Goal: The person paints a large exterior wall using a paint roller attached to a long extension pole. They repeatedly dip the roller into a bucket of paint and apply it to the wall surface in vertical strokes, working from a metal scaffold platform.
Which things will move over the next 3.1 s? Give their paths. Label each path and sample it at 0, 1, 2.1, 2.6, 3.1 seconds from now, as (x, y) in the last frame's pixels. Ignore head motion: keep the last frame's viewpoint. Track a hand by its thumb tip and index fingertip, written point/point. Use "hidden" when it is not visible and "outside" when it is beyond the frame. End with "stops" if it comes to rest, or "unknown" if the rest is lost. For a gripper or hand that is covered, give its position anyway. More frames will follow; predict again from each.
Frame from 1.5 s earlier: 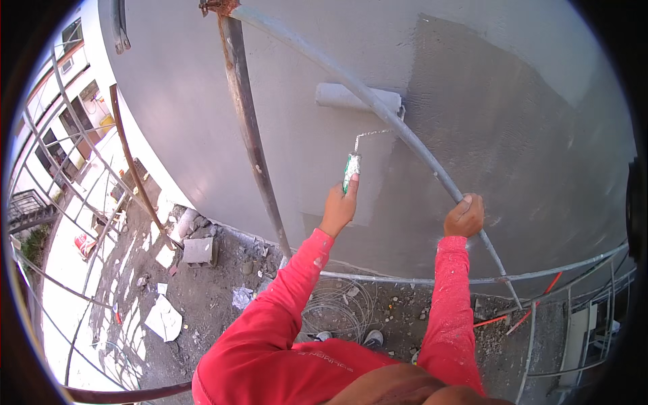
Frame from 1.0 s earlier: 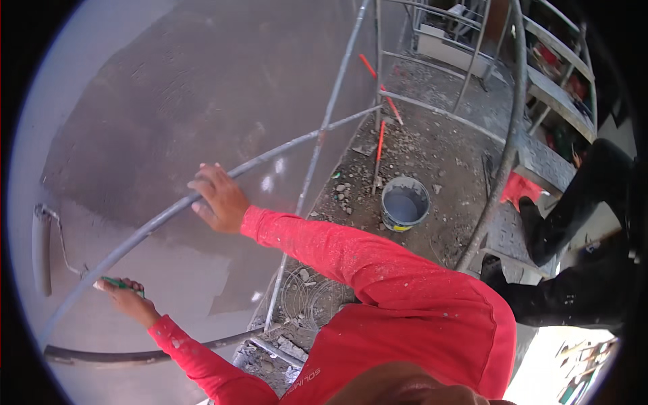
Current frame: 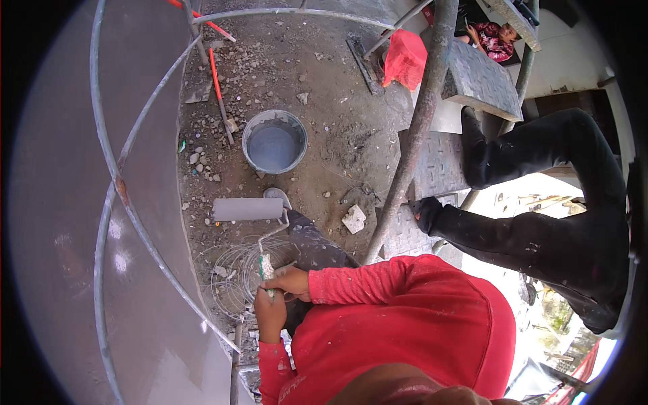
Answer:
paint roller with green handle: (251, 212) (273, 135) (278, 138) stops
left hand: (279, 289)/(273, 289) (96, 165)/(102, 176) (95, 175)/(96, 186) (97, 176)/(95, 184) (102, 165)/(99, 170)
right hand: (262, 282)/(266, 287) (277, 152)/(279, 157) (282, 156)/(286, 161) stops

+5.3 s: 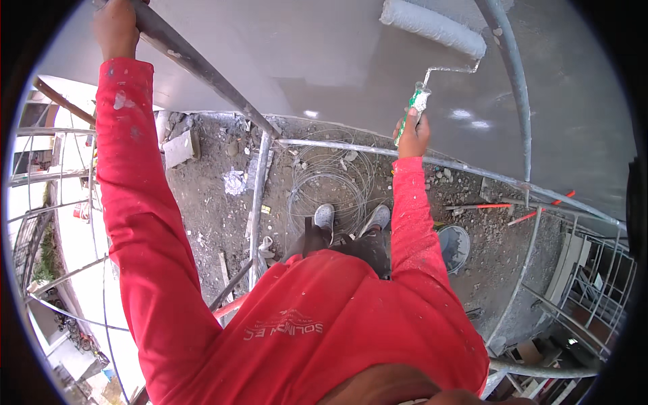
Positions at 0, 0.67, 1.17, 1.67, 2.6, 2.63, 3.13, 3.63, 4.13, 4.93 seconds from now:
paint roller with green handle: (433, 32) (386, 100) (413, 39) hidden outside outside (384, 81) (380, 82) outside outside
right hand: (414, 108)/(406, 112) (380, 147)/(377, 154) (394, 112)/(388, 119) (446, 24)/(429, 31) (421, 59)/(414, 65) (415, 67)/(410, 72) (372, 135)/(371, 144) (372, 138)/(367, 148) (397, 54)/(389, 58) (395, 26)/(391, 32)

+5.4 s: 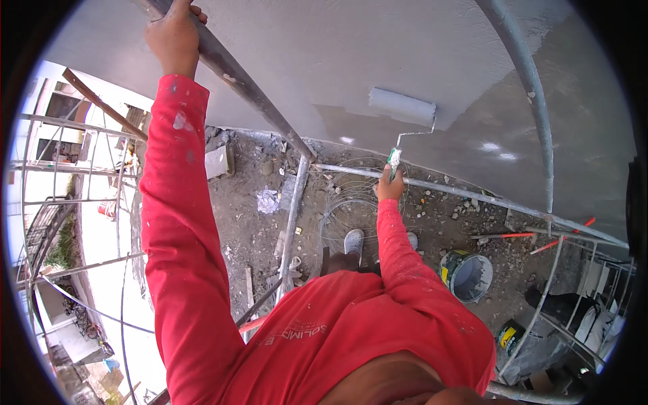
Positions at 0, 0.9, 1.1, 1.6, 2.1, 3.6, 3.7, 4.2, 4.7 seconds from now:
paint roller with green handle: (403, 109) (413, 58) (411, 84) (474, 250) (477, 286) hidden hidden hidden hidden
left hand: (184, 3)/outside (191, 6)/(198, 7) (183, 1)/(192, 17) outside/(175, 12) (298, 91)/(249, 70) unknown
right hand: (387, 164)/(388, 169) (393, 142)/(393, 147) (399, 177)/(403, 182) (430, 291)/(425, 294) (450, 282)/(443, 286) unknown

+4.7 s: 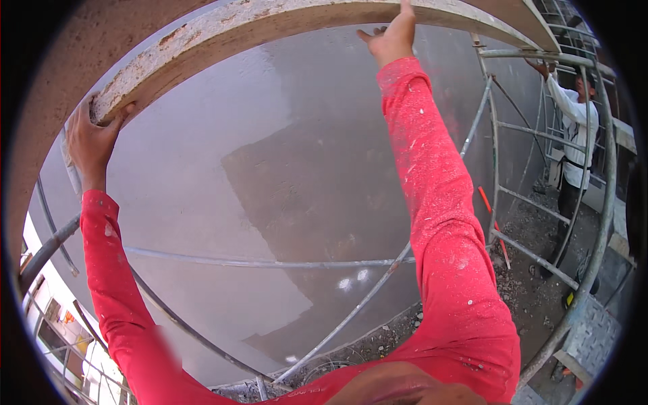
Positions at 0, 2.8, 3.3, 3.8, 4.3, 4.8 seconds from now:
long rectangular metal beam: (294, 16) hidden hidden hidden (515, 21) (515, 21)
long rectangular metal beam: (86, 46) hidden hidden hidden (531, 40) (535, 31)
right hand: outside/(393, 11) (532, 25)/outside unknown

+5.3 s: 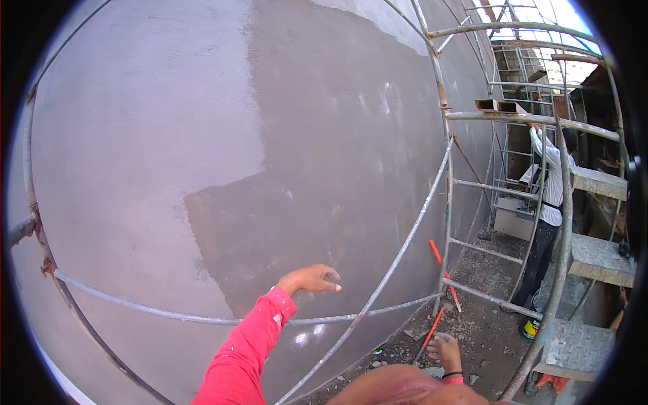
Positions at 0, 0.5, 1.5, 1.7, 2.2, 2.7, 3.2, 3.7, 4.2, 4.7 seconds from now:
paint roller with green handle: outside outside (432, 386) (424, 386) (437, 383) (427, 387) (424, 388) (420, 392) stops
left hand: (337, 289)/(333, 280) (357, 318)/(349, 302) (425, 302)/(429, 269) (424, 327)/(430, 283) (298, 329)/(289, 315) (289, 331)/(271, 329) (265, 331)/(246, 329) (251, 328)/(232, 320) (260, 326)/(241, 324) (273, 331)/(255, 330)
right hand: (435, 334)/(435, 330) outside outside outside outside outside (425, 402)/outside (423, 403)/outside outside outside

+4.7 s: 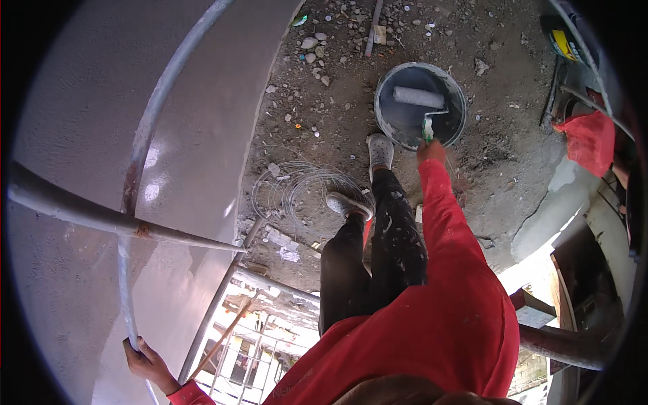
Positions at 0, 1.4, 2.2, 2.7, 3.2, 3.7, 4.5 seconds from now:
paint roller with green handle: (419, 99) (124, 355) (163, 247) (99, 260) (68, 301) (131, 229) (124, 243)
left hand: (137, 337)/(136, 343) (308, 298)/(314, 299) (295, 295)/(298, 292) (315, 307)/(320, 304) (306, 303)/(315, 301) (318, 297)/(327, 296) (215, 303)/(213, 291)
right hand: (422, 143)/(430, 145) (246, 374)/(233, 368) (247, 274)/(245, 268) (168, 270)/(167, 264) (138, 303)/(127, 292) (201, 250)/(209, 244) (195, 260)/(204, 255)

